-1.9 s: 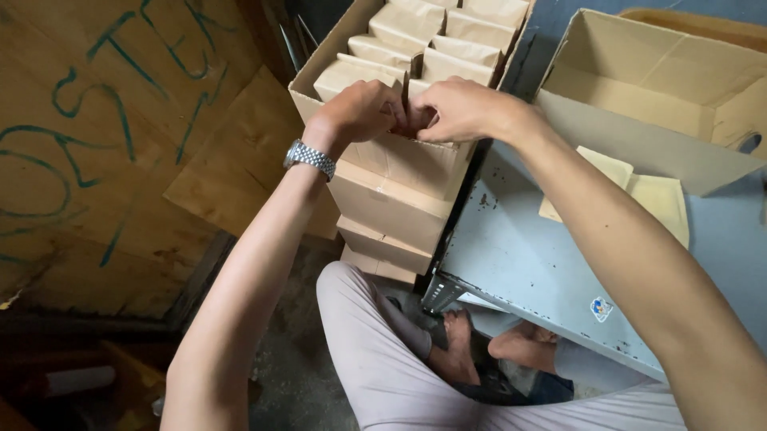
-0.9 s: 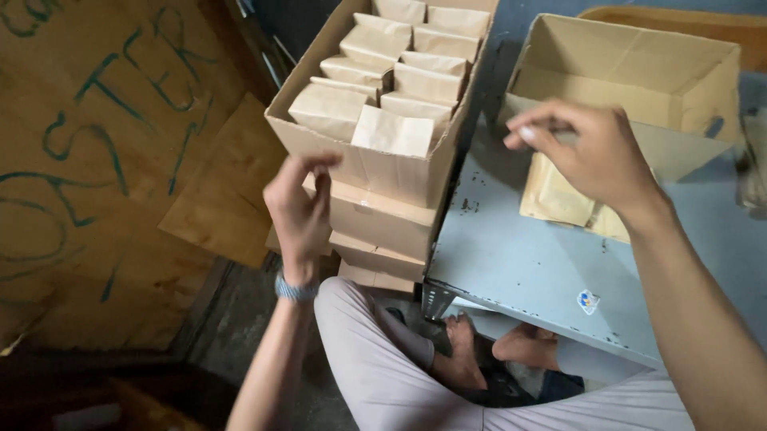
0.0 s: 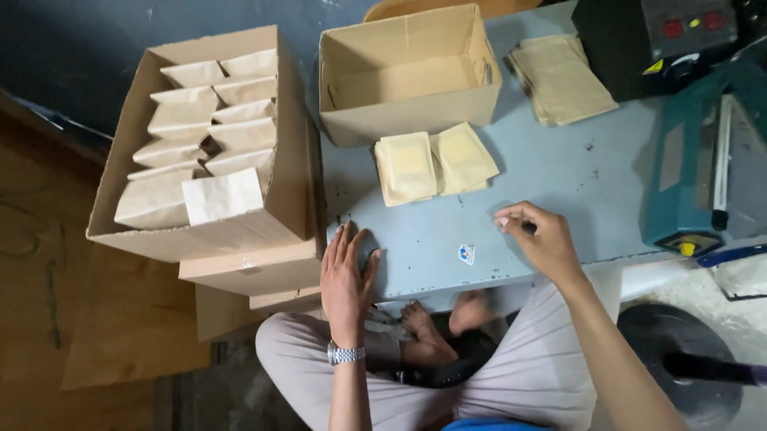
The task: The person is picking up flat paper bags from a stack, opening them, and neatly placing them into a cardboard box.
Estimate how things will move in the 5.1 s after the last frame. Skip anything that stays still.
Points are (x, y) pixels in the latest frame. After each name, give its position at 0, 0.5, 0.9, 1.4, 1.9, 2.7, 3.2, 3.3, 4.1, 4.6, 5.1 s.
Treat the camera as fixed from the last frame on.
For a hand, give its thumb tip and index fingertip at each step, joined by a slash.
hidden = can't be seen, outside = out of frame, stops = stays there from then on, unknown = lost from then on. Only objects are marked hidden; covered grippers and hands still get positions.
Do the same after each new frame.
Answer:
brown paper bag: (563, 79) (563, 79) (563, 79) (562, 66) (569, 62) (431, 174) stops
bunch of yellow sachets: (463, 158) (463, 158) (463, 158) (463, 158) (463, 158) (463, 158) (458, 154) (456, 155) (498, 149) (428, 181) (407, 194)
left hand: (381, 252)/(364, 231) (373, 242)/(357, 226) (367, 245)/(357, 229) (369, 249)/(359, 233) (367, 244)/(358, 227) (368, 241)/(358, 226) (368, 243)/(358, 227) (368, 243)/(358, 229) (369, 240)/(359, 226) (395, 176)/(415, 181) (375, 174)/(413, 185)
right hand: (502, 222)/(497, 216) (505, 217)/(499, 206) (588, 111)/(597, 115) (578, 93)/(614, 101) (600, 118)/(617, 108) (496, 161)/(512, 155) (445, 158)/(482, 141) (443, 160)/(479, 150) (512, 172)/(521, 157) (432, 207)/(443, 180) (419, 196)/(410, 176)

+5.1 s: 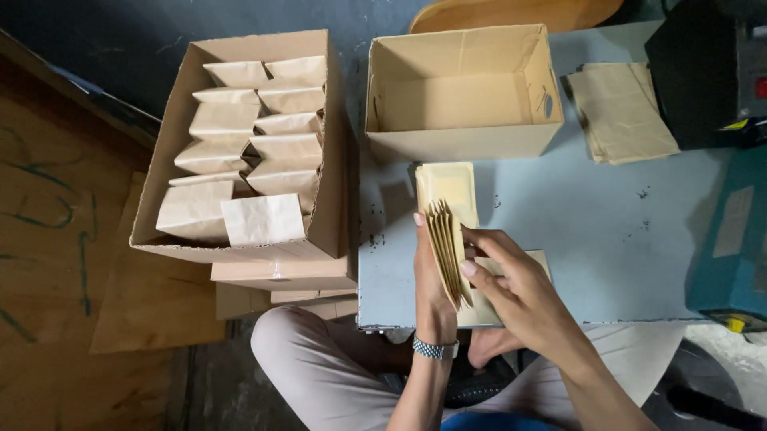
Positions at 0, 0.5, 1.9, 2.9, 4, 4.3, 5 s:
brown paper bag: (489, 297) (489, 297) (489, 297) (489, 297) (489, 297) (498, 287) (464, 260)
bunch of yellow sachets: (447, 251) (447, 250) (433, 254) (418, 244) (483, 238) (611, 247) (617, 264)
left hand: (414, 220)/(452, 234) (416, 220)/(454, 231) (405, 223)/(439, 228) (381, 245)/(400, 226) (463, 247)/(473, 254) (519, 346)/(512, 280) (440, 269)/(392, 259)
right hand: (464, 268)/(455, 237) (458, 277)/(454, 239) (443, 271)/(443, 242) (436, 268)/(441, 269) (516, 245)/(523, 214) (620, 245)/(648, 226) (506, 263)/(514, 248)

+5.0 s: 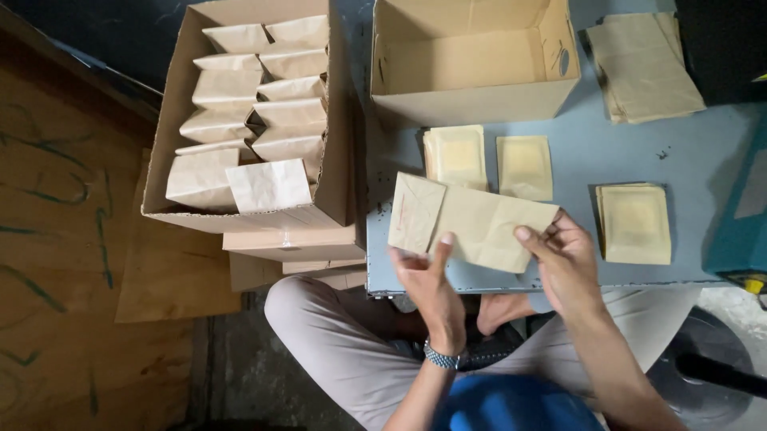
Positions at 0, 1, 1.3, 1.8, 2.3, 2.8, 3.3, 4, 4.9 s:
brown paper bag: (472, 224) (487, 227) (470, 227) (491, 247) (505, 226) (468, 232) (449, 235) (486, 228) (496, 249)
left hand: (450, 238)/(401, 230) (432, 263)/(420, 250) (424, 233)/(405, 237) (422, 235)/(415, 236) (374, 234)/(390, 228) (419, 242)/(441, 219) (407, 235)/(430, 211) (425, 210)/(410, 189) (403, 230)/(409, 199)
right hand: (518, 233)/(527, 217) (546, 222)/(552, 213) (519, 223)/(529, 227) (588, 245)/(552, 253) (533, 257)/(525, 236) (460, 331)/(471, 276) (502, 286)/(482, 285) (494, 289)/(488, 259) (499, 287)/(479, 265)

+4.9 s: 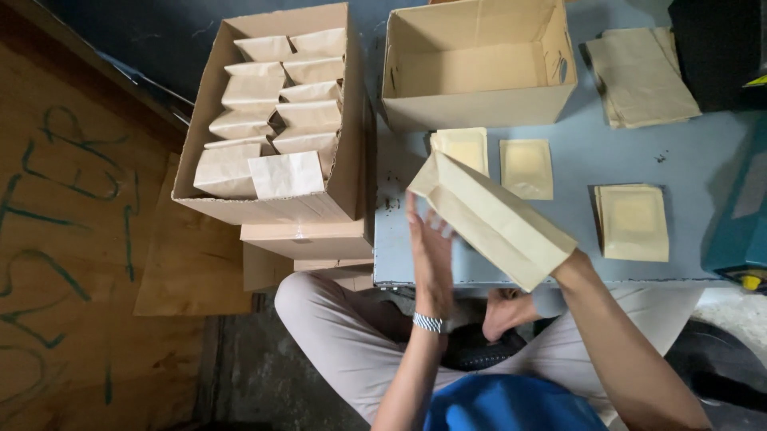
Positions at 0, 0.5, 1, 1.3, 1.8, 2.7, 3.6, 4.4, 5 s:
brown paper bag: (489, 219) (423, 195) (423, 189) (424, 186) (430, 186) (417, 182) (463, 191) (497, 206) (464, 247)
bunch of yellow sachets: (632, 221) (632, 221) (623, 212) (610, 212) (606, 204) (522, 219) hidden hidden hidden
left hand: (405, 207)/(412, 187) (387, 189)/(399, 169) (386, 180)/(400, 162) (389, 177)/(404, 160) (397, 176)/(408, 162) (378, 182)/(400, 165) (433, 178)/(455, 178) (474, 202)/(498, 189) (429, 250)/(492, 235)
right hand: (496, 265)/(478, 245) (541, 248)/(523, 232) (614, 219)/(687, 200) (592, 223)/(646, 203) (606, 225)/(637, 210) (528, 230)/(537, 208) (518, 226)/(527, 233) (534, 273)/(505, 254) (510, 272)/(494, 269)

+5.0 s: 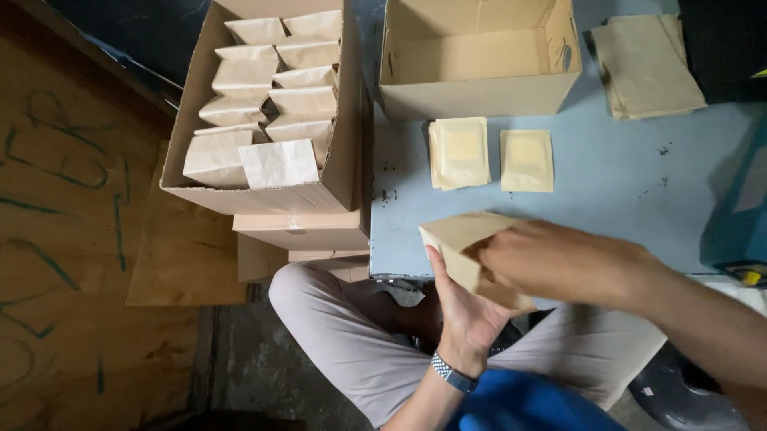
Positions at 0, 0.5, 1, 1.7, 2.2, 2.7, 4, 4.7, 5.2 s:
filled brown paper bag: (278, 164) (278, 164) (278, 164) (278, 164) (278, 164) (278, 164) (287, 189) (282, 197) (283, 201)
brown paper bag: (467, 245) (443, 221) (458, 214) (449, 201) (450, 221) (453, 223) (438, 236) (260, 142) (274, 169)
left hand: (431, 248)/(497, 233) (433, 262)/(422, 252) (436, 246)/(421, 235) (425, 219)/(419, 207) (407, 216)/(416, 228) (466, 273)/(461, 240) (249, 187)/(262, 194) (251, 195)/(242, 217) (260, 193)/(274, 189)
right hand: (516, 273)/(498, 269) (457, 208)/(435, 200) (501, 239)/(495, 200) (473, 209)/(472, 190) (486, 197)/(476, 210) (456, 242)/(458, 206) (452, 212)/(448, 201) (268, 108)/(274, 105) (287, 166)/(278, 152)

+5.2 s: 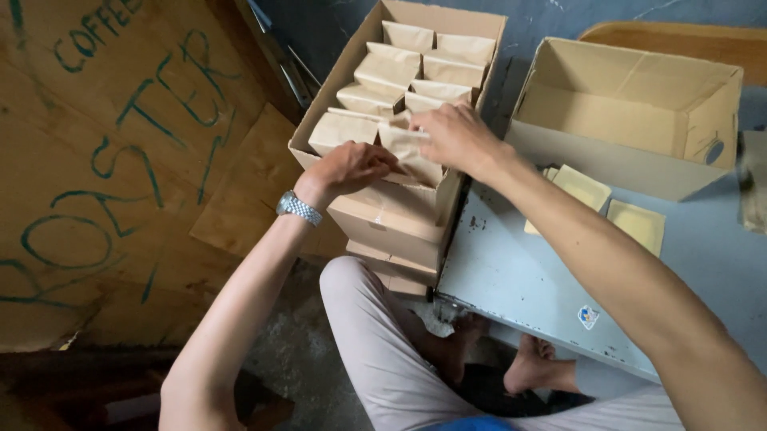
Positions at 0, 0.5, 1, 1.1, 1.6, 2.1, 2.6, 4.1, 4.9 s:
filled brown paper bag: (405, 181) (408, 180) (404, 175) (408, 173) (406, 162) stops
brown paper bag: (407, 150) (409, 159) (414, 152) (413, 150) (422, 145) stops
flat brown paper bag: (755, 180) (755, 180) (755, 180) (755, 180) (755, 180) (755, 180) (755, 180) outside (559, 269)
filled brown paper bag: (340, 132) (340, 132) (340, 132) (340, 132) (332, 128) (348, 137) (365, 129) stops
left hand: (387, 166)/(396, 167) (392, 170)/(400, 173) (390, 169)/(399, 167) (394, 165)/(402, 161) (390, 153)/(390, 129) (357, 134)/(364, 130) (365, 130)/(377, 113) (528, 252)/(520, 219) (509, 226)/(510, 194)
right hand: (417, 152)/(413, 136) (442, 165)/(431, 159) (428, 151)/(428, 145) (426, 150)/(428, 142) (432, 144)/(426, 138) (447, 128)/(431, 116) (567, 109)/(565, 93) outside (596, 329)/(581, 307)

